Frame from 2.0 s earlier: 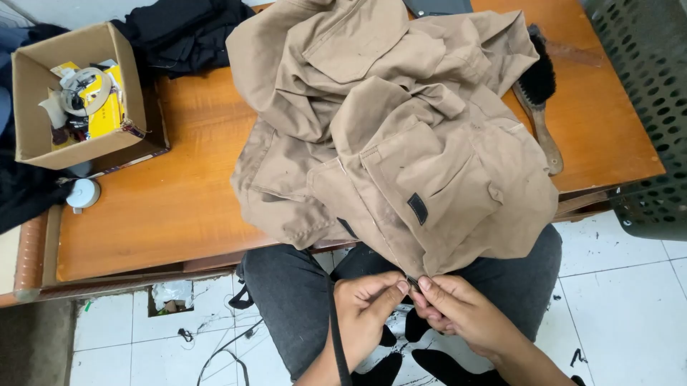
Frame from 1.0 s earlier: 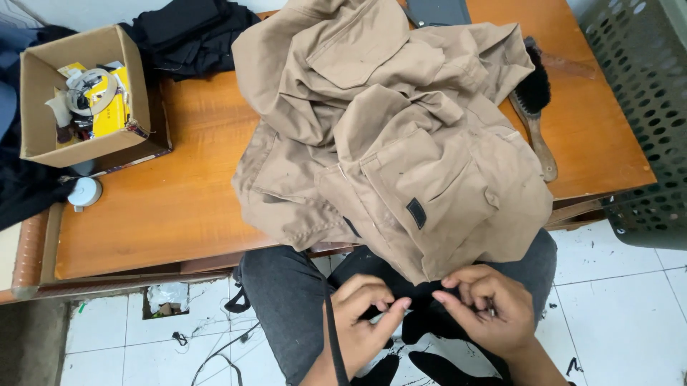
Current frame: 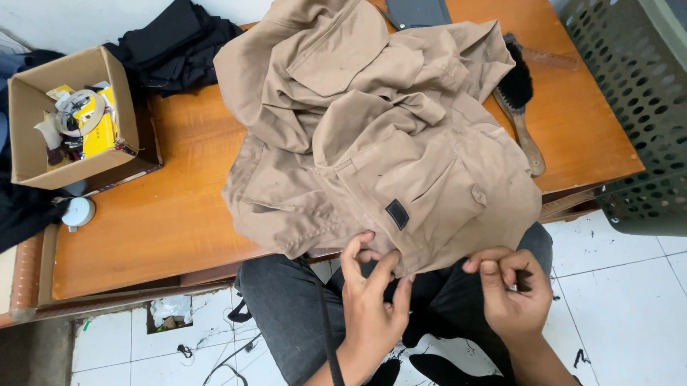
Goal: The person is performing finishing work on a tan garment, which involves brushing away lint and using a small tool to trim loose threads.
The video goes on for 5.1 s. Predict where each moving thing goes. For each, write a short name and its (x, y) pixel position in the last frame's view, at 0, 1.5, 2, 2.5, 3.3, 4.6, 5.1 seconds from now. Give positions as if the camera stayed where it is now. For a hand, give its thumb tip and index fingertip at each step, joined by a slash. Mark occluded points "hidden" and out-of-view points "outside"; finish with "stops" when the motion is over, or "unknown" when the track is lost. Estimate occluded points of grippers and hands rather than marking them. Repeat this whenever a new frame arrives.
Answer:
tan cargo garment: (376, 145) (371, 146) (369, 150) (367, 156) stops
small black thread snips: (514, 286) (477, 354) (477, 300) (437, 291) (430, 280) stops
left hand: (406, 276)/(402, 263) (421, 299)/(377, 252) (419, 286)/(366, 236) (421, 292)/(376, 239) (420, 291)/(381, 247) (419, 292)/(379, 241) (416, 288)/(380, 260)
right hand: (489, 263)/(505, 287) (427, 297)/(465, 328) (462, 304)/(459, 279) (433, 289)/(437, 274) (429, 281)/(436, 269) (436, 285)/(439, 275) (436, 283)/(439, 273)

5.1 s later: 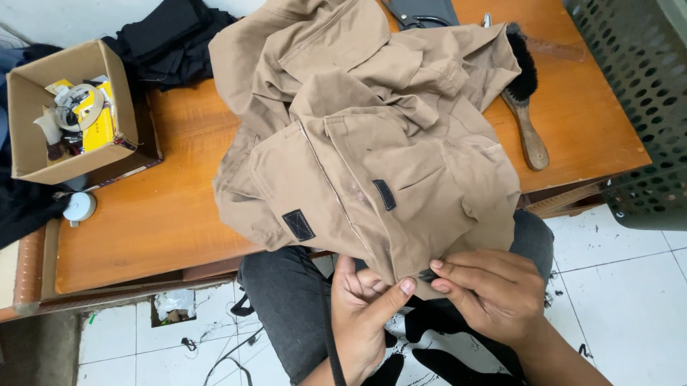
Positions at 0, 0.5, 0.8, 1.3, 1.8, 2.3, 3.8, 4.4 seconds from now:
left hand: (414, 282)/(378, 253) (413, 281)/(381, 244) (411, 282)/(377, 239) (410, 282)/(377, 238) (410, 281)/(380, 238) (411, 282)/(378, 236) (404, 277)/(374, 278) (406, 277)/(381, 250)
right hand: (434, 277)/(437, 267) (428, 276)/(433, 268) (438, 277)/(443, 266) (429, 273)/(435, 266) (428, 276)/(434, 268) (430, 279)/(439, 271) (427, 292)/(433, 280) (429, 289)/(435, 277)

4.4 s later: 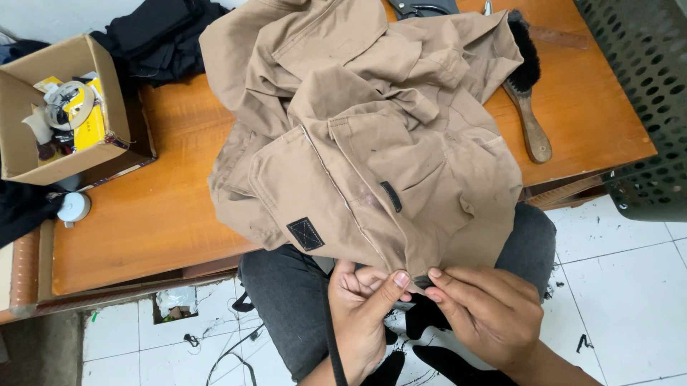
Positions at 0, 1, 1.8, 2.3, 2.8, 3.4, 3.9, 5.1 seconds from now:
tan cargo garment: (363, 144) (363, 145) (362, 146) (361, 146) (363, 146) (362, 148) (364, 137) (385, 156)
small black thread snips: (425, 282) (421, 283) (455, 307) (476, 312) (458, 324) (425, 330) (521, 244) (523, 282)
left hand: (406, 275)/(380, 247) (402, 276)/(379, 247) (401, 275)/(378, 273) (399, 274)/(376, 268) (399, 272)/(372, 272) (407, 278)/(384, 258) (353, 273)/(332, 256) (488, 268)/(497, 238)
right hand: (429, 287)/(435, 275) (418, 284)/(431, 279) (418, 340)/(437, 271) (441, 289)/(446, 279) (432, 288)/(441, 304) (419, 300)/(416, 294) (483, 230)/(514, 249) (495, 248)/(516, 291)

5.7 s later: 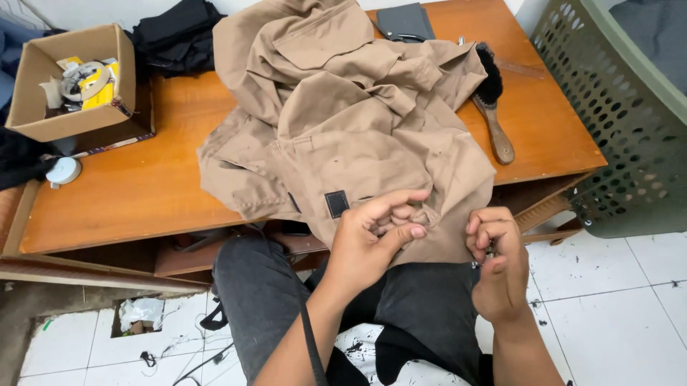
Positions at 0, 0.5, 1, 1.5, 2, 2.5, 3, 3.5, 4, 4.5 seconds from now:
small black thread snips: (483, 255) (440, 244) (433, 244) (431, 247) (438, 247) (501, 239) (517, 239) (521, 186) (523, 193) (481, 215)
left hand: (424, 229)/(426, 194) (414, 236)/(416, 211) (417, 242)/(418, 221) (417, 244)/(417, 224) (417, 246)/(418, 226) (411, 244)/(417, 253) (358, 259)/(367, 263) (357, 249)/(364, 249) (356, 245)/(363, 248) (328, 275)/(312, 282)
right hand: (501, 257)/(475, 249) (431, 247)/(444, 235) (431, 246)/(439, 242) (427, 250)/(438, 245) (434, 250)/(444, 249) (460, 231)/(496, 201) (482, 231)/(499, 253) (496, 173)/(506, 191) (494, 173)/(503, 195) (453, 203)/(475, 222)

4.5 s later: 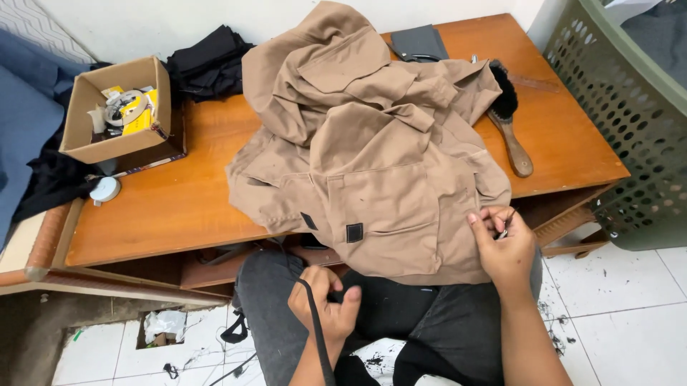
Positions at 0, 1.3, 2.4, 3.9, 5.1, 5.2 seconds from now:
small black thread snips: (502, 229) (497, 229) (439, 224) (459, 248) (521, 230) (501, 235)
left hand: (355, 289)/(338, 295) (381, 214)/(359, 183) (415, 216)/(393, 212) (398, 218)/(392, 217) (415, 265)/(413, 302) (416, 289)/(414, 308)
right hand: (474, 217)/(496, 236) (468, 216)/(484, 239) (420, 206)/(435, 227) (427, 220)/(455, 254) (488, 215)/(515, 229) (464, 227)/(495, 238)

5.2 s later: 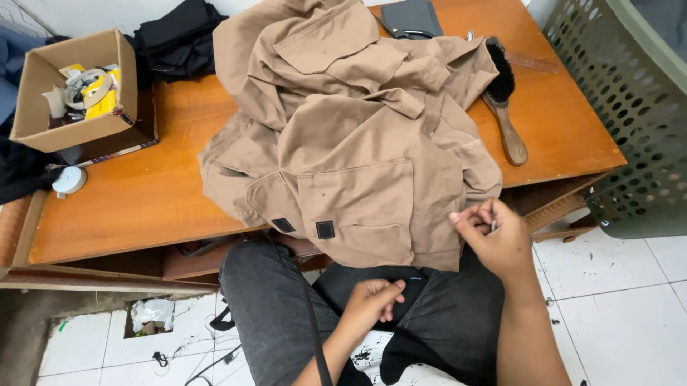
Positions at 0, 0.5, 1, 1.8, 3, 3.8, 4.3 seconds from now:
tan cargo garment: (354, 133) (353, 152) (349, 165) (340, 162) (346, 159) stops
small black thread snips: (493, 226) (524, 259) (517, 262) (472, 269) (442, 277) (424, 267) (429, 266)
left hand: (403, 281)/(401, 301) (349, 293)/(357, 258) (379, 312)/(348, 302) (386, 291)/(390, 252) (403, 266)/(390, 235) (407, 265)/(396, 238) (401, 266)/(384, 230)
right hand: (453, 218)/(486, 229) (469, 261)/(517, 271) (464, 269)/(509, 276) (421, 259)/(466, 282) (426, 278)/(436, 259) (431, 271)/(433, 259) (432, 269)/(435, 260)

